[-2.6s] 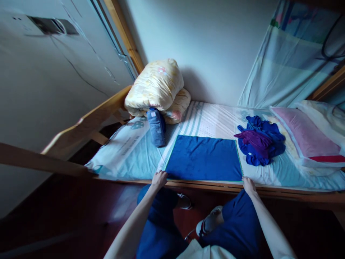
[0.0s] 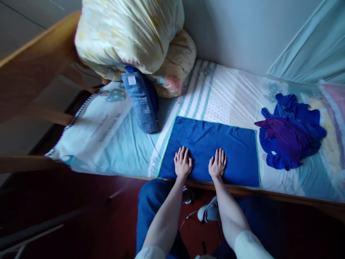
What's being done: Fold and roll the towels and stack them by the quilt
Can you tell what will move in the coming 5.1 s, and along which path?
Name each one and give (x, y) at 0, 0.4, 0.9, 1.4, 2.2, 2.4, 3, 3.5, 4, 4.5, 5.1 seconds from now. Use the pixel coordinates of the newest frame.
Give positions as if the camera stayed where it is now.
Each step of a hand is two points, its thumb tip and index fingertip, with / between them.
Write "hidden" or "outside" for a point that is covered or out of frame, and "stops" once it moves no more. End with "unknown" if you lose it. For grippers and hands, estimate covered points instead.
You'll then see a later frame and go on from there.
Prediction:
left hand: (189, 157)/(188, 148) (197, 157)/(197, 148) (195, 152)/(200, 146) (174, 150)/(178, 142) (186, 127)/(185, 119) (188, 132)/(187, 123) (195, 154)/(197, 145) stops
right hand: (213, 158)/(217, 148) (214, 158)/(217, 149) (214, 157)/(217, 148) (213, 158)/(217, 148) (214, 157)/(217, 149) (213, 158)/(217, 148) (213, 158)/(217, 148) (205, 155)/(204, 145) (224, 143)/(225, 134) (244, 135)/(249, 130) (238, 146)/(240, 143)

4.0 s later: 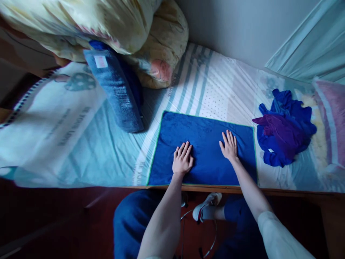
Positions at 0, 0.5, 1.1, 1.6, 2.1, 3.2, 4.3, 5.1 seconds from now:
blue towel with green trim: (205, 150) (205, 150) (205, 150) (205, 150) (205, 150) (207, 151) (205, 152) (219, 166)
left hand: (191, 155)/(193, 144) (191, 155)/(192, 144) (191, 155)/(192, 144) (191, 155)/(192, 144) (191, 155)/(192, 144) (195, 146)/(198, 143) (215, 123)/(217, 125) unknown
right hand: (221, 141)/(222, 132) (241, 133)/(246, 127) (237, 145)/(238, 141) (210, 187)/(208, 185) (207, 179)/(207, 184) (206, 170)/(206, 176) unknown

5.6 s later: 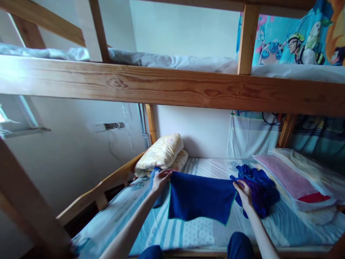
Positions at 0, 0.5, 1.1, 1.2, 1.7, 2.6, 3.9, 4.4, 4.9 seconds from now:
blue towel with green trim: (201, 196) (198, 193) (201, 216) (201, 209) (200, 193) (201, 211) (200, 215) stops
left hand: (173, 171)/(173, 171) (167, 174)/(165, 175) (176, 193)/(173, 195) (179, 189)/(176, 190) (175, 200)/(175, 201) (171, 237)/(172, 240) (183, 204)/(182, 206) (181, 200)/(180, 199) (189, 206)/(187, 198)
right hand: (233, 182)/(236, 182) (230, 180)/(231, 178) (231, 192)/(230, 190) (227, 186)/(227, 185) (225, 197)/(225, 197) (227, 225)/(226, 226) (221, 213)/(221, 214) (220, 207)/(220, 204) (213, 207)/(215, 198)

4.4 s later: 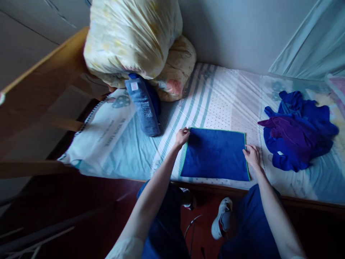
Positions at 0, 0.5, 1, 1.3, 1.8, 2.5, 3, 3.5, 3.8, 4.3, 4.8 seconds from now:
blue towel with green trim: (216, 153) (216, 153) (216, 153) (216, 153) (216, 155) (216, 153) (215, 162) (215, 159) stops
left hand: (190, 131)/(189, 127) (201, 139)/(198, 129) (195, 152)/(190, 142) (187, 169)/(184, 159) (183, 172)/(183, 171) (182, 170)/(181, 168) (179, 177)/(179, 175) (181, 173)/(181, 169) (182, 168)/(183, 166) (180, 166)/(181, 167) (180, 165)/(179, 167)
right hand: (243, 149)/(243, 144) (233, 145)/(238, 137) (237, 149)/(242, 141) (243, 169)/(245, 161) (249, 178)/(247, 176) (246, 175)/(246, 174) (247, 185)/(245, 181) (247, 180)/(246, 177) (245, 174)/(245, 172) (245, 172)/(244, 172) (246, 171)/(244, 171)

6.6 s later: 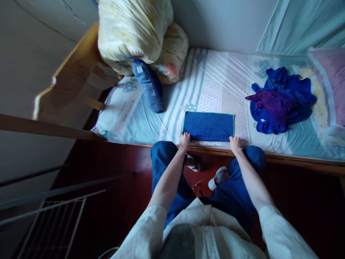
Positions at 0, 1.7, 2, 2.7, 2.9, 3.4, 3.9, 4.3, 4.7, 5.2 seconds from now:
blue towel with green trim: (209, 127) (208, 132) (207, 132) (207, 133) (208, 132) (208, 132) (208, 132) (207, 136) (207, 138) (208, 135)
left hand: (188, 137)/(190, 136) (181, 134)/(181, 134) (181, 134)/(181, 134) (180, 135)/(181, 134) (180, 135)/(181, 133) (185, 143)/(188, 134) (184, 140)/(189, 133) (182, 145)/(187, 141) (181, 147)/(185, 144) (180, 139)/(180, 137)

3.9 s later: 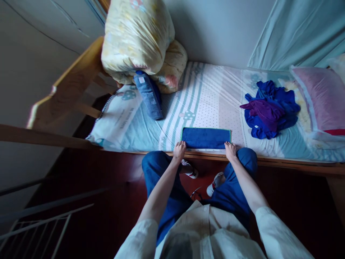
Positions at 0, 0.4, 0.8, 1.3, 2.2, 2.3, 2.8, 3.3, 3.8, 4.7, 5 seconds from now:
left hand: (183, 147)/(188, 140) (181, 151)/(185, 147) (180, 154)/(184, 150) (179, 146)/(179, 144) (179, 145)/(178, 143) (180, 145)/(179, 140) (185, 149)/(188, 140) (184, 149)/(188, 141) (182, 152)/(188, 147) (181, 141)/(180, 138) (182, 142)/(179, 142)
right hand: (226, 147)/(222, 142) (228, 149)/(225, 147) (229, 151)/(225, 147) (228, 143)/(229, 143) (228, 142)/(229, 141) (228, 142)/(229, 139) (226, 147)/(222, 139) (226, 145)/(222, 140) (227, 148)/(222, 145) (225, 141)/(228, 139) (225, 141)/(229, 139)

